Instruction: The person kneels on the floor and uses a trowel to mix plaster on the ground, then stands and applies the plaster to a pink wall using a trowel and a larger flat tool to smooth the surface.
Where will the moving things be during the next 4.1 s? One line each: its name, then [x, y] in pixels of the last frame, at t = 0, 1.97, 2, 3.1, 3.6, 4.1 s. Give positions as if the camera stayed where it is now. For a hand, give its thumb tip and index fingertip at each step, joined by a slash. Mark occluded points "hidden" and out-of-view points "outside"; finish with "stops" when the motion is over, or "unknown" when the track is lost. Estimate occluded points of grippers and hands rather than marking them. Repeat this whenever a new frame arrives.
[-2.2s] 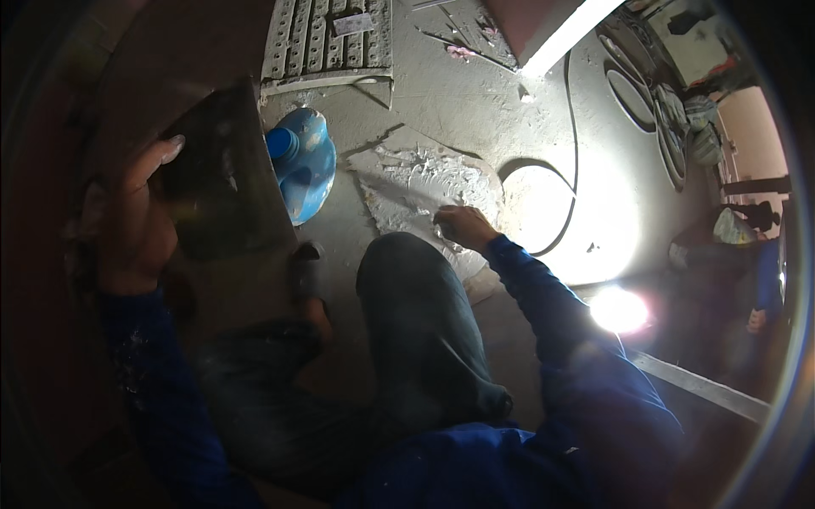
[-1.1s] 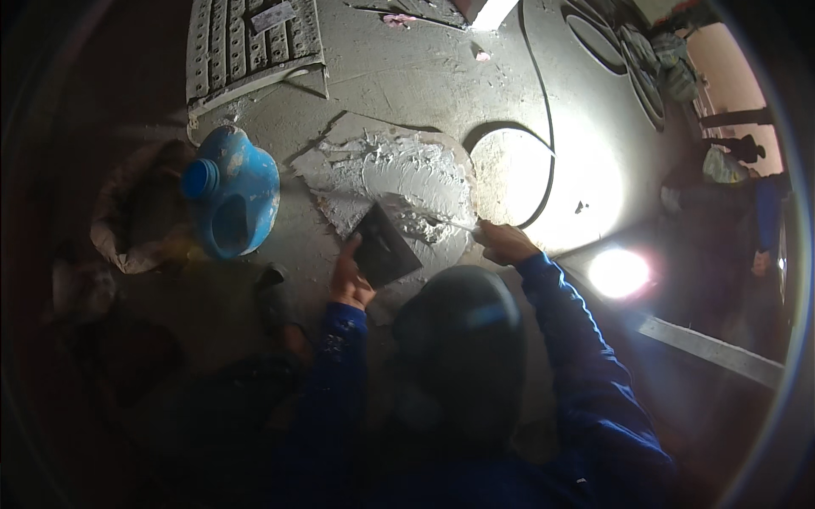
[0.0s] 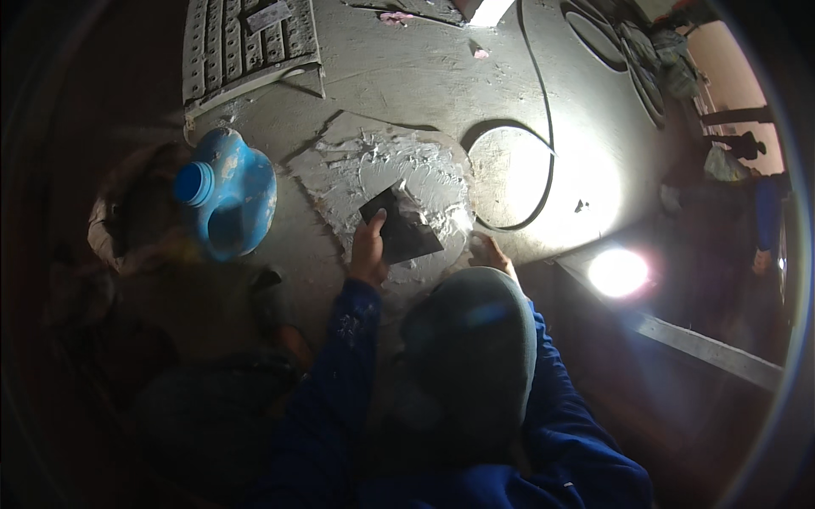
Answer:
rectangular metal scraper plate: [401, 224] [401, 221] [402, 237] [197, 87] [144, 250] [130, 244]
wide putty knife with handle: [469, 237] [420, 225] [417, 219] [417, 186] [460, 228] [387, 196]
left hand: [379, 211]/[389, 214] [393, 233]/[389, 234] [394, 236]/[389, 236] [152, 97]/[170, 84] [107, 303]/[93, 268] [87, 311]/[93, 277]
right hand: [472, 255]/[477, 232] [430, 227]/[459, 249] [422, 223]/[454, 246] [440, 193]/[446, 192] [467, 232]/[474, 234] [406, 192]/[416, 193]

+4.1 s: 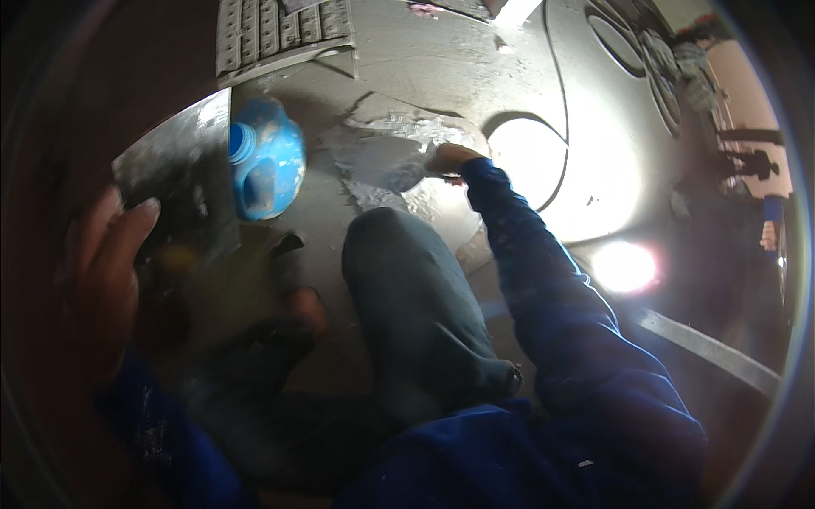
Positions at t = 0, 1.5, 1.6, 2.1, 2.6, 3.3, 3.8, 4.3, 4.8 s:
rectangular metal scraper plate: [181, 178] [162, 199] [163, 203] [170, 199] [177, 198] [180, 202] [189, 202] [182, 219] [202, 211]
wide putty knife with handle: [410, 173] [429, 197] [430, 191] [425, 174] [406, 161] [425, 173] [396, 165] [417, 140] [443, 173]
left hand: [124, 238]/[138, 205] [118, 233]/[119, 211] [122, 235]/[124, 215] [131, 233]/[135, 215] [137, 230]/[142, 205] [139, 245]/[144, 221] [153, 249]/[153, 222] [156, 243]/[156, 226] [179, 229]/[182, 218]
right hand: [429, 170]/[438, 172] [437, 220]/[445, 218] [436, 212]/[442, 211] [430, 194]/[447, 186] [418, 189]/[426, 185] [437, 184]/[443, 191] [401, 176]/[410, 180] [418, 144]/[433, 157] [455, 188]/[460, 192]

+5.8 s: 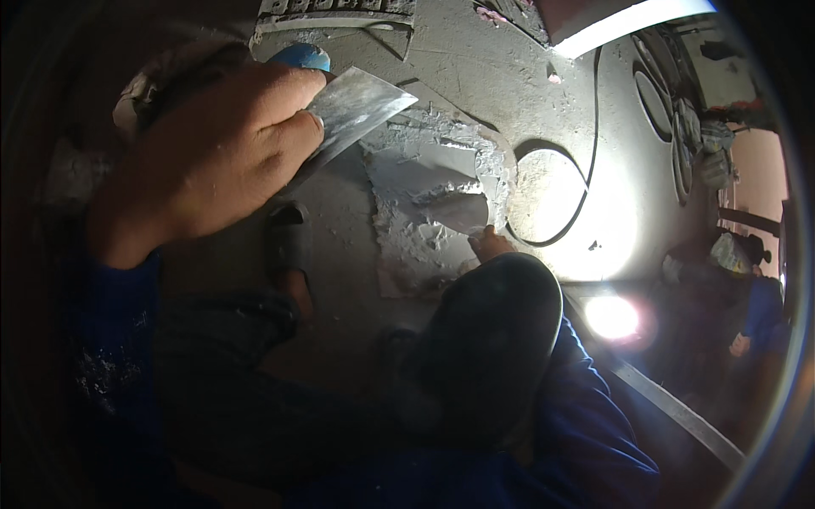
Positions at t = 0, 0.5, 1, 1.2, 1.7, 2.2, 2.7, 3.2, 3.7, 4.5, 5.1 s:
rectangular metal scraper plate: [354, 112] [344, 111] [401, 149] [428, 197] [475, 202] [425, 167] [401, 164] [420, 202] [483, 197] [485, 145] hidden
wide putty knife with handle: [463, 214] [467, 235] [503, 212] [514, 215] [496, 227] [488, 226] [460, 237] [508, 223] [506, 233] [581, 182] [776, 211]
left hand: [310, 145]/[326, 95] [300, 133]/[297, 84] [388, 125]/[390, 129] [408, 181]/[419, 181] [462, 184]/[480, 185] [402, 150]/[421, 148] [375, 148]/[395, 146] [405, 183]/[422, 185] [469, 178]/[490, 181] [459, 112]/[483, 119] unknown
right hand: [473, 240]/[490, 231] [493, 242]/[503, 235] [508, 242]/[506, 234] [518, 245]/[509, 237] [506, 248]/[498, 237] [495, 249]/[501, 246] [459, 257]/[468, 255] [508, 252]/[507, 250] [521, 243]/[508, 241] [586, 212]/[554, 203] [768, 183]/[750, 142]

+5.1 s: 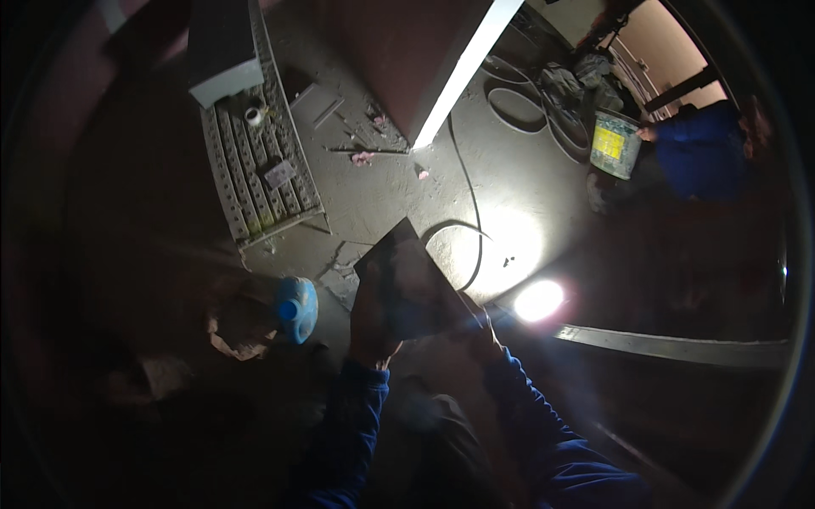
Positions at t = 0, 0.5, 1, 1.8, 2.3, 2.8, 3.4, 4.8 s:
rectangular metal scraper plate: [407, 282] [490, 389] [594, 343] [649, 136] [625, 63] [596, 8] outside outside
wide putty knife with handle: [469, 308] [499, 340] [580, 260] [614, 108] [600, 21] outside outside outside
left hand: [367, 270]/[396, 263] [488, 384]/[511, 326] [606, 320]/[594, 302] [652, 129]/[643, 131] [614, 38]/[617, 52] outside/[571, 3] outside outside
right hand: [453, 308]/[443, 297] [490, 376]/[494, 366] [574, 322]/[568, 292] [630, 184]/[628, 167] [623, 75]/[612, 75] [606, 18]/[596, 13] outside outside

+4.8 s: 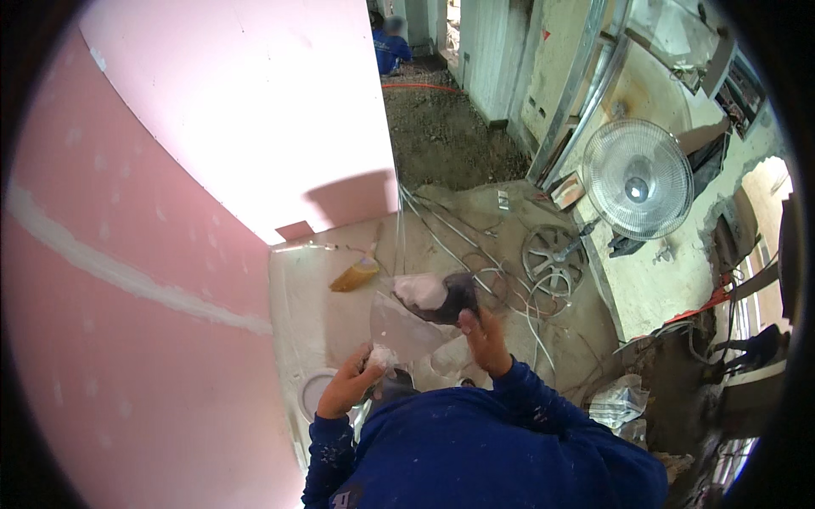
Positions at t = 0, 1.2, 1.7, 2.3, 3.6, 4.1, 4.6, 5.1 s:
rectangular metal scraper plate: [439, 298] [260, 203] [256, 220] [249, 280] [289, 275] [309, 270] [303, 267] [275, 232]
wide putty knife with handle: [401, 333] [258, 243] [226, 256] [239, 292] [273, 277] [293, 269] [286, 270] [259, 240]
thin electrical wire with white connector: [323, 247] [323, 247] [323, 247] [323, 247] [383, 246] [415, 278] [414, 273] [340, 195]
left hand: [384, 365]/[388, 353] [252, 264]/[252, 260] [236, 259]/[237, 262] [245, 291]/[244, 295] [280, 282]/[279, 283] [300, 278]/[298, 275] [290, 278]/[291, 276] [257, 247]/[260, 250]
right hand: [457, 316]/[449, 299] [273, 205]/[271, 207] [270, 213]/[271, 223] [295, 260]/[292, 269] [403, 298]/[401, 296] [436, 329]/[434, 325] [430, 319]/[426, 316] [288, 233]/[283, 237]

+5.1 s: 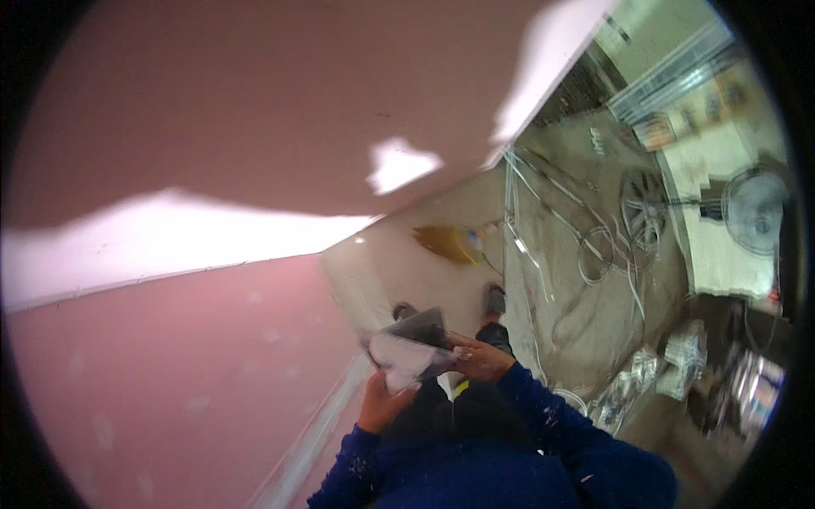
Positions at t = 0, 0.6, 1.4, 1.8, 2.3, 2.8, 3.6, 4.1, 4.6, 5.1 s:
rectangular metal scraper plate: [423, 337] [360, 265] [194, 363] [163, 384] [270, 384] [80, 379] hidden hidden hidden hidden
wide putty knife with handle: [400, 359] [281, 388] [219, 414] [202, 453] outside [282, 486] [276, 472] [267, 429] [264, 454] [267, 448]
left hand: [415, 384]/[409, 374] [304, 426]/[297, 401] [257, 453]/[253, 420] [243, 493]/[237, 463] outside outside/[306, 495] [318, 503]/[300, 477] [313, 460]/[295, 449] [301, 484]/[290, 464] [303, 482]/[293, 460]
right hand: [461, 345]/[435, 336] [369, 255]/[345, 240] [249, 350]/[215, 411] [200, 385]/[190, 422] [259, 358]/[250, 368] [71, 375]/[70, 364] unknown

